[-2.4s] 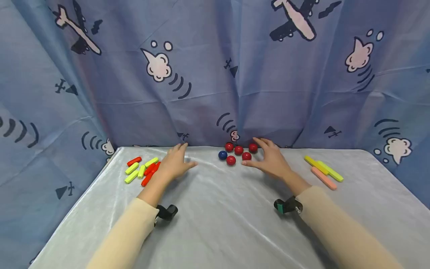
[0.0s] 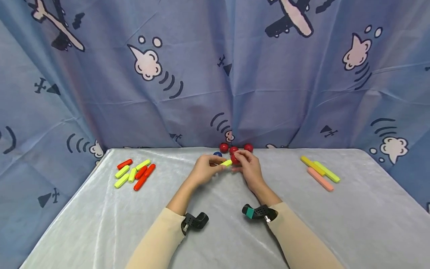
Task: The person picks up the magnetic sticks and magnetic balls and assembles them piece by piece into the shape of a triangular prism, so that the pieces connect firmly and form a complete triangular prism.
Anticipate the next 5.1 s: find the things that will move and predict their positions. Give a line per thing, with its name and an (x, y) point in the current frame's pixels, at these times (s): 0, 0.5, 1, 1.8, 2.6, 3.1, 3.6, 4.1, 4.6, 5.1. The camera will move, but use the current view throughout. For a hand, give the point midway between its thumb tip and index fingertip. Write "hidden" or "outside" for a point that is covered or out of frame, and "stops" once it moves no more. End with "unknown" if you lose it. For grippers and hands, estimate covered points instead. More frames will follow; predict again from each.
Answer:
red magnetic ball: (235, 159) (237, 163) (240, 163) (239, 164) (235, 180) (237, 178) stops
short red magnetic stick: (150, 170) (150, 170) (150, 170) (150, 170) (150, 170) (150, 170) (150, 170) (150, 170) (156, 166) (162, 161)
left hand: (233, 164) (228, 156) (228, 157) (223, 155) (226, 154) (181, 144) (158, 156) (163, 165) (167, 160) (173, 159)
right hand: (241, 153) (233, 160) (236, 158) (234, 158) (230, 158) (235, 154) stops

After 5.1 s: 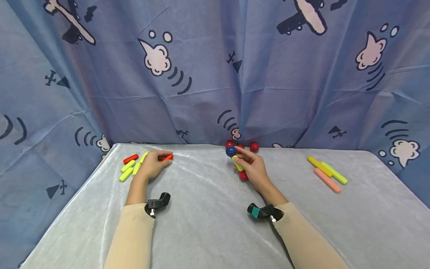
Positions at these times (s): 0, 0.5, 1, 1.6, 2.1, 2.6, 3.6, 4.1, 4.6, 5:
short red magnetic stick: (168, 158) (157, 147) (160, 147) (161, 148) (159, 148) (169, 147) (220, 160) (220, 159) (223, 160) (225, 160)
left hand: (179, 156) (168, 144) (171, 143) (173, 144) (169, 142) (181, 144) (235, 158) (235, 157) (236, 158) (239, 159)

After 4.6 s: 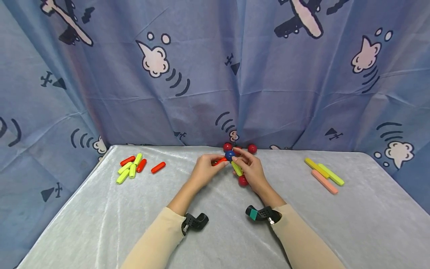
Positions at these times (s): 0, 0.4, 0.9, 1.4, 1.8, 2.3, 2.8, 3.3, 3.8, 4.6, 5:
short yellow magnetic stick: (236, 169) (239, 171) (239, 162) (239, 164) (235, 164) (237, 166) (245, 174) stops
red magnetic ball: (243, 181) (245, 183) (235, 174) (228, 169) (222, 164) (224, 165) (231, 173) stops
blue magnetic ball: (230, 155) (233, 156) (244, 150) (250, 160) (247, 164) (252, 170) (258, 177) (261, 178) stops
short red magnetic stick: (221, 161) (223, 162) (232, 148) (243, 146) (243, 149) (240, 152) (250, 162) stops
left hand: (234, 160) (237, 160) (245, 172) (240, 169) (233, 163) (236, 165) (241, 173) (239, 162) (248, 149) stops
right hand: (240, 153) (239, 153) (251, 148) (253, 147) (250, 149) (246, 151) (255, 162) stops

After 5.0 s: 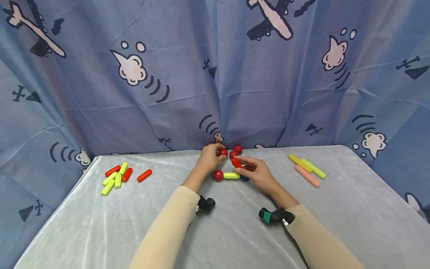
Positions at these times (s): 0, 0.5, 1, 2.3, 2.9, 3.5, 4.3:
short red magnetic stick: (144, 176) (144, 176) (144, 176) (144, 176) (147, 173) (202, 155) (227, 164)
red magnetic ball: (222, 152) (228, 155) (231, 157) (232, 155) stops
left hand: (233, 152) (236, 153) (233, 151) (211, 155) (156, 172) (212, 150) (236, 163)

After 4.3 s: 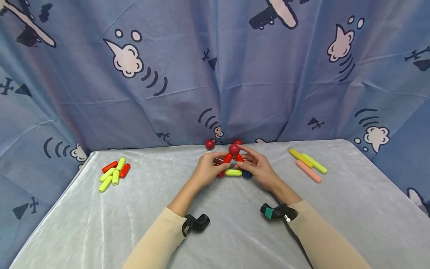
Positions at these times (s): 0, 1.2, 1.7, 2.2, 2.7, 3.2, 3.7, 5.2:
short yellow magnetic stick: (233, 173) (223, 176) stops
red magnetic ball: (220, 173) (210, 177) stops
blue magnetic ball: (247, 174) (238, 173) stops
short red magnetic stick: (240, 159) (229, 167) stops
short red magnetic stick: (227, 160) (216, 166) stops
red magnetic ball: (234, 149) (221, 158) stops
short yellow magnetic stick: (121, 164) (121, 164) (121, 164) (121, 164) (128, 155) (193, 146) (224, 149) (220, 149)
left hand: (237, 159) (215, 144) (200, 145) (131, 158) (141, 154) (202, 142) (233, 147) (216, 149)
right hand: (245, 154) (234, 170) stops

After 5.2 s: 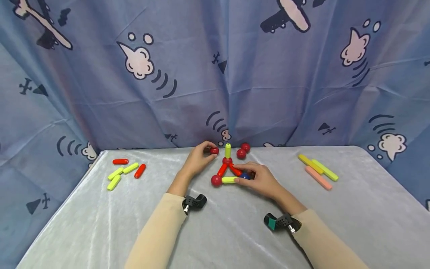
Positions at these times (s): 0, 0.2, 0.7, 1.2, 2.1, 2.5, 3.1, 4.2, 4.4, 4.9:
blue magnetic ball: (245, 177) (245, 177) (245, 177) (245, 177) (245, 177) (245, 177) (245, 177) (245, 177) (242, 185) (236, 191)
red magnetic ball: (227, 161) (227, 161) (227, 161) (227, 161) (227, 161) (227, 161) (227, 161) (227, 161) (229, 164) (234, 167)
red magnetic ball: (214, 151) (213, 152) (227, 139) (227, 140) (227, 140) (227, 140) (227, 140) (227, 140) (229, 142) (236, 146)
short yellow magnetic stick: (228, 151) (228, 151) (228, 151) (228, 151) (228, 151) (228, 151) (228, 151) (228, 151) (229, 154) (234, 157)
short yellow magnetic stick: (131, 168) (131, 168) (131, 168) (131, 168) (126, 166) (125, 166) (138, 152) (215, 165) (213, 169) (211, 168)
left hand: (223, 152) (224, 152) (237, 138) (234, 135) (156, 153) (142, 161) (154, 151) (227, 169) (227, 176) (223, 174)
right hand: (241, 173) (241, 173) (240, 174) (240, 173) (239, 174) (239, 174) (240, 174) (240, 174) (241, 174) (245, 165)

